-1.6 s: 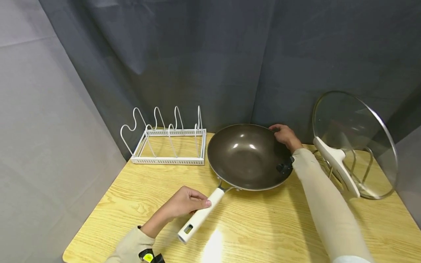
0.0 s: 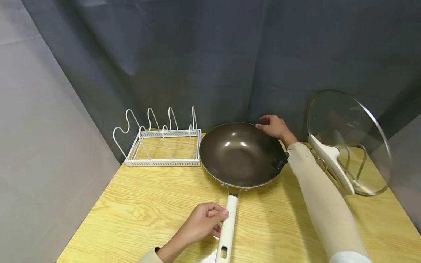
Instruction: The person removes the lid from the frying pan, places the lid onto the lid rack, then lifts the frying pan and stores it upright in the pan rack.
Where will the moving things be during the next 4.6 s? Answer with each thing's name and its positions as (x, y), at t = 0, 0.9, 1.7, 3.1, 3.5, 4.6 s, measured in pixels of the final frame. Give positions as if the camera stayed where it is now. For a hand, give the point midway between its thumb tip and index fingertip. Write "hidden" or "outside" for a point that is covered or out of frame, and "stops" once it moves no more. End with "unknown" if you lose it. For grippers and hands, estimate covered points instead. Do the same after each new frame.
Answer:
left hand: (233, 212) (231, 212) (236, 223) (236, 224) (237, 223) (238, 232)
right hand: (262, 122) (256, 144) (250, 189) (236, 202) (229, 196) (231, 190)

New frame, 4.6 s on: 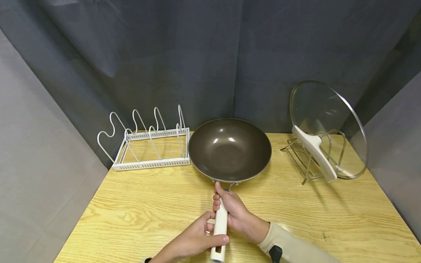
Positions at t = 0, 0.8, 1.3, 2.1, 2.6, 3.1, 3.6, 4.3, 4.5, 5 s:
white frying pan with dark interior: (230, 152) (229, 152) (229, 152) (230, 152) (231, 153) (232, 150) (232, 146) (232, 139) (231, 137) (228, 132)

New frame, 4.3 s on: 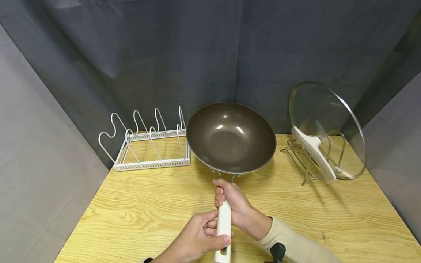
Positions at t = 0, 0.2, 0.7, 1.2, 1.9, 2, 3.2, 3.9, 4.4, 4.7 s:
white frying pan with dark interior: (231, 140) (230, 137) (227, 132) (223, 125) (214, 112) (213, 111) (200, 95) (189, 89) (178, 85) (174, 82)
left hand: (235, 222) (234, 222) (231, 221) (228, 216) (225, 204) (225, 203) (217, 196) (210, 194) (203, 190) (199, 189)
right hand: (222, 183) (222, 182) (219, 178) (217, 173) (212, 163) (212, 162) (202, 149) (195, 145) (188, 143) (184, 142)

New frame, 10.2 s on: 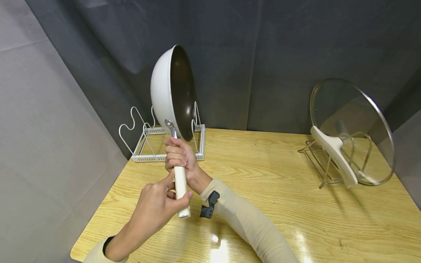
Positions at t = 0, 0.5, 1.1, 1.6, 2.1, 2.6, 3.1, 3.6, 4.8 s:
white frying pan with dark interior: (173, 95) (173, 97) (175, 98) (175, 99) (176, 101) (177, 104) (177, 105) (177, 107) (179, 110)
left hand: (195, 187) (196, 187) (199, 186) (200, 187) (200, 188) (200, 188) (200, 189) (202, 189) (203, 192)
right hand: (181, 141) (182, 141) (185, 142) (187, 144) (188, 145) (189, 146) (189, 148) (190, 149) (192, 152)

